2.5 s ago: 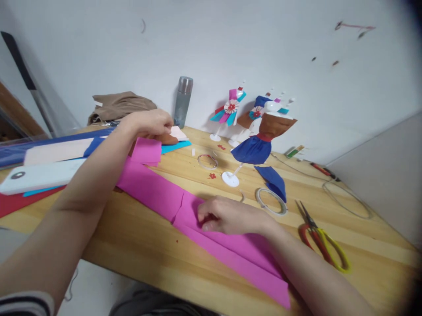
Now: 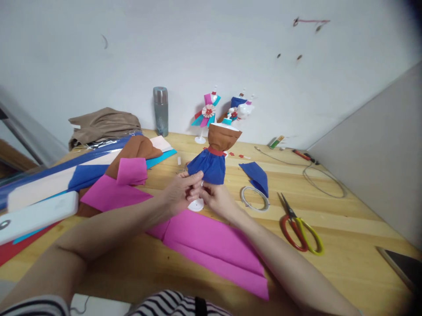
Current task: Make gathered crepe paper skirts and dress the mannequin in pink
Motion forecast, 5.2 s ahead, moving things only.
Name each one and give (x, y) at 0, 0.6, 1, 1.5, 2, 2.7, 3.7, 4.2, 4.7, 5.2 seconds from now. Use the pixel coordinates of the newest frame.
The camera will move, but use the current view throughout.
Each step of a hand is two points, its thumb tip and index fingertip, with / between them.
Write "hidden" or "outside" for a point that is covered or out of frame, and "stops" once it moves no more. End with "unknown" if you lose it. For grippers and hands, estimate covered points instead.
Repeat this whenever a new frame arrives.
mannequin with brown top and blue skirt: (216, 154) (219, 147) (223, 146) (243, 145) (237, 144) stops
small pink crepe paper piece: (132, 171) (132, 171) (132, 171) (132, 171) (132, 171) (132, 171) (128, 173) (135, 179) (129, 170) (132, 176)
brown crepe paper: (133, 150) (133, 150) (133, 150) (133, 150) (133, 150) (136, 149) (125, 146) (139, 156) (121, 150) (116, 163)
left hand: (208, 171)/(194, 182) (209, 174)/(200, 181) (206, 178)/(205, 177) (206, 191)/(209, 190) (206, 189)/(203, 203) (129, 150)/(125, 145) (116, 140)/(115, 137) (150, 171)/(151, 152) (136, 153)/(134, 149) (140, 164)/(127, 162)
right hand: (197, 189)/(197, 194) (193, 191)/(192, 197) (195, 188)/(194, 194) (224, 169)/(223, 175) (220, 170)/(221, 177) (221, 171)/(221, 174) (228, 177)/(227, 180) (244, 191)/(251, 195) unknown

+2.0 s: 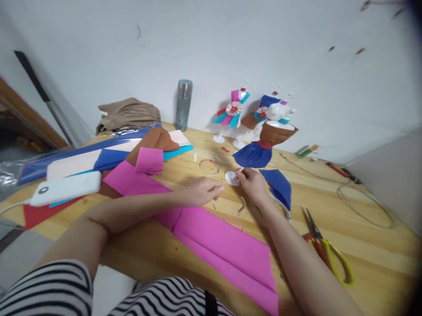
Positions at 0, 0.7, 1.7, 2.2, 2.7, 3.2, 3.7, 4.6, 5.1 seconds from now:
small pink crepe paper piece: (150, 161) (150, 161) (145, 161) (151, 168) (146, 159) (149, 165) (188, 160) (214, 172) (218, 178)
brown crepe paper: (154, 141) (155, 139) (146, 134) (159, 145) (145, 137) (143, 148) stops
left hand: (222, 188)/(218, 201) (148, 139)/(145, 134) (138, 128)/(137, 125) (165, 162)/(169, 144) (155, 143)/(153, 139) (158, 154)/(146, 150) (187, 160)/(185, 160) (208, 165)/(207, 169) (217, 168)/(210, 167)
right hand: (238, 171)/(238, 178) (239, 172)/(238, 176) (245, 180)/(244, 183) (262, 197)/(270, 203) unknown

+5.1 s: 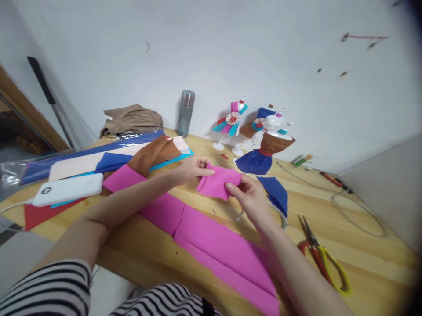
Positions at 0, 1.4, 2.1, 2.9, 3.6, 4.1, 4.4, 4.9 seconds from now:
small pink crepe paper piece: (218, 183) (197, 238) (195, 217) (226, 192) (236, 173) (219, 228) (212, 241) (212, 240)
pale pink crepe paper: (78, 165) hidden (84, 164) (108, 167) stops
white tape roll: (280, 218) (280, 218) (280, 218) (280, 218) (280, 218) (280, 218) (274, 219) (251, 212)
right hand: (224, 183)/(227, 183) (211, 237)/(208, 239) (203, 212)/(215, 219) (219, 190)/(222, 188) (250, 191)/(254, 195) (270, 210)/(275, 215) (258, 212)/(266, 216) (267, 221)/(266, 224)

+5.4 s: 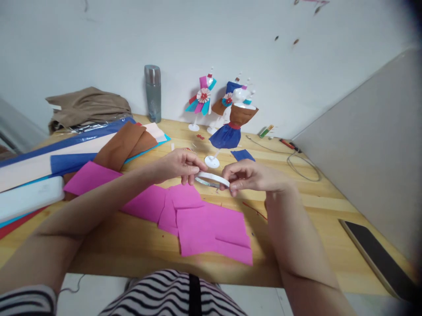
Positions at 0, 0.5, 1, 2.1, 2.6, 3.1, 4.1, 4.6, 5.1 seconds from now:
white tape roll: (212, 180) (209, 154) (201, 160) (204, 154) (205, 167) (200, 179) (200, 161) (200, 161) (202, 155)
left hand: (200, 173)/(206, 174) (200, 163)/(198, 168) (206, 174)/(201, 179) (204, 168)/(198, 174) (195, 177)/(192, 181) (193, 173)/(191, 178) (192, 155)/(190, 161) (190, 157)/(187, 161) (188, 156)/(185, 155)
right hand: (228, 190)/(225, 189) (221, 164)/(218, 162) (206, 157)/(208, 163) (217, 160)/(222, 172) (219, 159)/(208, 155) (199, 169)/(201, 171) (215, 164)/(218, 165) (213, 166)/(223, 171) (221, 165)/(227, 167)

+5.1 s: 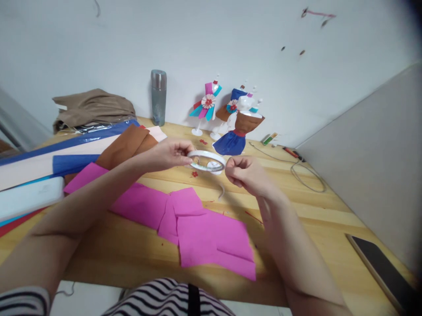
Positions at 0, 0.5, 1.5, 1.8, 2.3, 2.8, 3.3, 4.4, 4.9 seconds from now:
white tape roll: (206, 162) (206, 161) (211, 165) (211, 163) (211, 160) (209, 163) (209, 163) (207, 171) (208, 167)
left hand: (193, 162)/(189, 161) (191, 160)/(188, 162) (192, 164)/(192, 170) (195, 164)/(194, 165) (197, 152)/(202, 147) (195, 156)/(198, 156) (193, 155)/(192, 159) (193, 178)/(186, 176) (190, 177)/(187, 178)
right hand: (226, 172)/(232, 176) (220, 166)/(224, 167) (229, 173)/(232, 173) (224, 169)/(223, 155) (220, 169)/(219, 173) (216, 171)/(217, 178) (217, 170)/(218, 177) (217, 175)/(216, 180) (223, 179)/(221, 180)

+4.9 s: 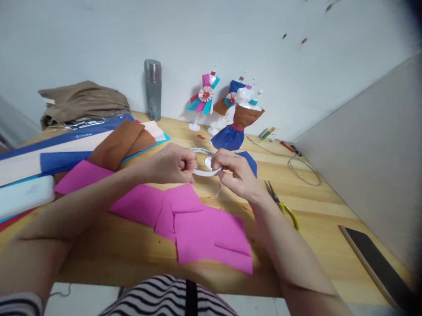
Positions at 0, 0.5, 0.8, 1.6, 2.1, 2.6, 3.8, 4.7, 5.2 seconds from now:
white tape roll: (205, 162) (200, 148) (200, 147) (194, 143) (191, 111) (210, 139) (222, 164) (225, 175) (218, 152)
red and yellow scissors: (281, 206) (281, 206) (281, 206) (281, 206) (281, 206) (284, 211) (246, 244) (240, 237) (262, 220)
left hand: (187, 174)/(183, 175) (184, 161)/(181, 166) (186, 165)/(187, 170) (177, 143)/(167, 143) (161, 128)/(157, 125) (182, 148)/(177, 149) (199, 169)/(191, 167) (203, 180)/(195, 177) (195, 159)/(186, 159)
right hand: (221, 175)/(218, 176) (216, 162)/(220, 163) (216, 160)/(218, 164) (234, 162)/(236, 164) (254, 174)/(258, 180) (282, 212)/(283, 203) (253, 214)/(226, 205) (239, 209)/(221, 211) (248, 214)/(248, 199)

